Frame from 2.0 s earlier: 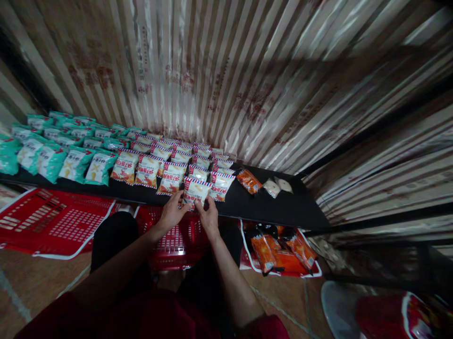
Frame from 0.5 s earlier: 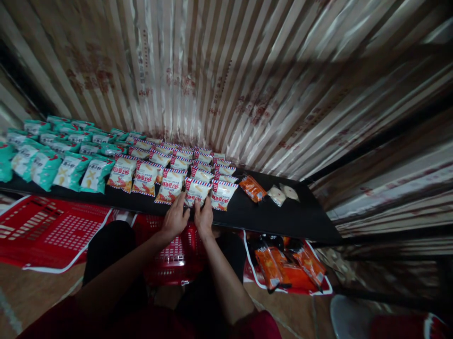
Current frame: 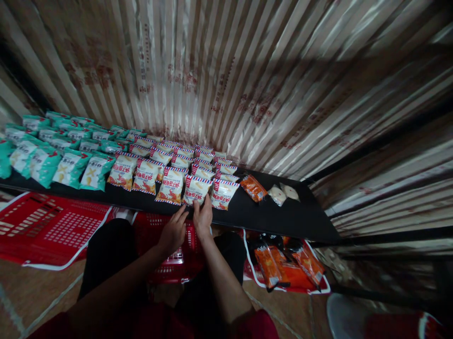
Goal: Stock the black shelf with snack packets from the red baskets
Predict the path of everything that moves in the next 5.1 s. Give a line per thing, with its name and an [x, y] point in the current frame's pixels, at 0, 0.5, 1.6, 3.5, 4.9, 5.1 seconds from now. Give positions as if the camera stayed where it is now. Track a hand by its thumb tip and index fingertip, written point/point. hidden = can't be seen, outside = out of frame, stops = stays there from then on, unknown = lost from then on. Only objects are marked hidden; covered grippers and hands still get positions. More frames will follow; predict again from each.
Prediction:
left hand: [183, 223]/[189, 213] [183, 218]/[191, 209] [200, 204]/[207, 193] [173, 204]/[176, 190] [182, 217]/[187, 202] [188, 217]/[194, 203]
right hand: [198, 201]/[206, 193] [199, 207]/[208, 196] [206, 164]/[203, 165] unknown

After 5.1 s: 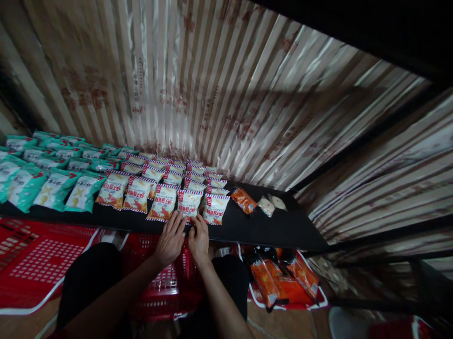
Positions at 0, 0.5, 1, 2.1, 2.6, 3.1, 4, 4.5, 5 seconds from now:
orange snack packet: [265, 282] [265, 282] [265, 282] [277, 288] [273, 289] [294, 292] [338, 299] [309, 276] [286, 255]
left hand: [181, 234]/[187, 219] [182, 237]/[188, 222] [192, 244]/[197, 228] [278, 290]/[277, 281] [292, 303]/[284, 289] [294, 330]/[281, 312] [337, 304]/[323, 298] [309, 271]/[295, 267] [287, 247]/[274, 246]
right hand: [195, 229]/[191, 218] [194, 235]/[189, 222] [199, 245]/[194, 230] [282, 282]/[279, 272] [279, 288]/[275, 277] unknown

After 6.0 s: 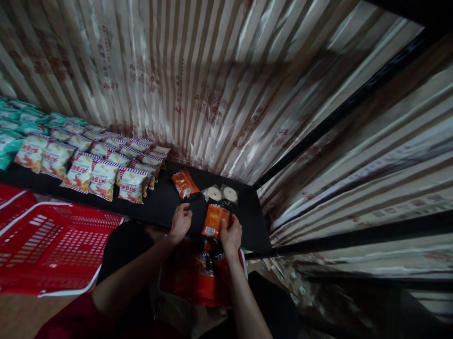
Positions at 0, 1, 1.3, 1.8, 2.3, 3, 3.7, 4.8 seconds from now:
orange snack packet: [185, 185] [181, 187] [181, 187] [183, 183] [188, 182] [190, 173] [182, 170] [177, 164]
left hand: [189, 211]/[190, 205] [180, 185]/[176, 186] [178, 184]/[172, 184] [177, 179]/[174, 180] [180, 177]/[181, 180] [183, 174]/[186, 176] [179, 174]/[179, 172] [174, 175]/[172, 168]
right hand: [224, 218]/[229, 214] [184, 191]/[189, 186] [181, 192]/[185, 188] [183, 187]/[185, 185] [187, 186]/[190, 183] [186, 183]/[192, 178] [187, 178]/[191, 177] [178, 170]/[182, 169]

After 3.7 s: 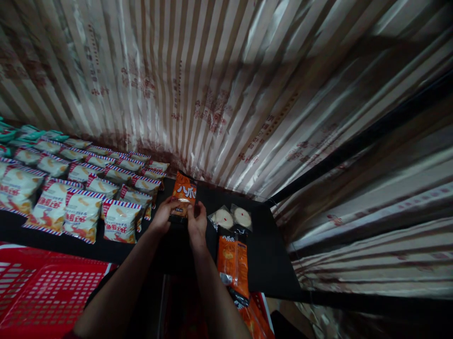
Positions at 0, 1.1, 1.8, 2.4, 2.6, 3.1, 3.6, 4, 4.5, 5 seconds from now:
orange snack packet: [184, 195] [177, 185] stops
orange snack packet: [233, 264] [233, 264] [233, 264] [228, 259] [227, 259] [221, 267] [208, 273] [200, 268] [198, 263] [188, 258]
left hand: [181, 204]/[180, 199] [174, 202]/[171, 192] [174, 203]/[176, 194] [196, 230]/[199, 226] [215, 257]/[215, 249] [223, 273]/[216, 264] [206, 276]/[203, 277] [193, 271]/[197, 274] [187, 271]/[189, 266] [185, 275]/[185, 268]
right hand: [191, 207]/[195, 202] [179, 193]/[183, 190] [177, 194]/[178, 192] [243, 252]/[245, 237] [247, 264]/[250, 257] [236, 295]/[234, 278] [226, 312]/[218, 293] [215, 305]/[211, 280] [202, 301]/[209, 271] [186, 312]/[195, 279]

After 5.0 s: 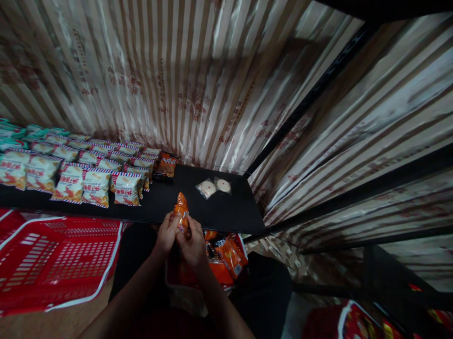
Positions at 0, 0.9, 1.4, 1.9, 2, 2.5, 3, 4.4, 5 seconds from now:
orange snack packet: [182, 214] [173, 212] [170, 201] [166, 181] [166, 179] [164, 175] stops
left hand: [178, 213]/[179, 213] [174, 211]/[175, 210] [166, 203]/[161, 198] [160, 201]/[157, 189] [160, 200]/[158, 187] [158, 196]/[161, 183] [159, 191]/[161, 179] [166, 195]/[166, 183] [203, 243]/[208, 233]
right hand: [180, 230]/[185, 214] [179, 220]/[176, 219] [171, 210]/[174, 207] [166, 189]/[170, 187] [165, 188]/[170, 185] [164, 184]/[168, 182] [165, 180]/[170, 178] [173, 186]/[176, 181] [213, 231]/[207, 223]

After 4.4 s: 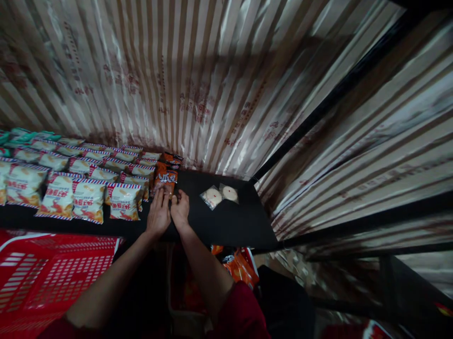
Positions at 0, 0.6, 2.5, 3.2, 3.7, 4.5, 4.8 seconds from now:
orange snack packet: [241, 268] [241, 268] [208, 270] [191, 266] [188, 264] [190, 246] [192, 241]
left hand: [167, 208]/[168, 194] [212, 267]/[216, 253] [212, 271]/[204, 263] [189, 255]/[186, 254] [182, 245]/[179, 254] [180, 242]/[173, 233] [183, 248]/[184, 239]
right hand: [175, 198]/[178, 191] [222, 252]/[215, 241] [206, 279]/[209, 260] [199, 276]/[194, 271] [194, 277]/[190, 269] [193, 268]/[195, 248] [191, 262]/[199, 241]

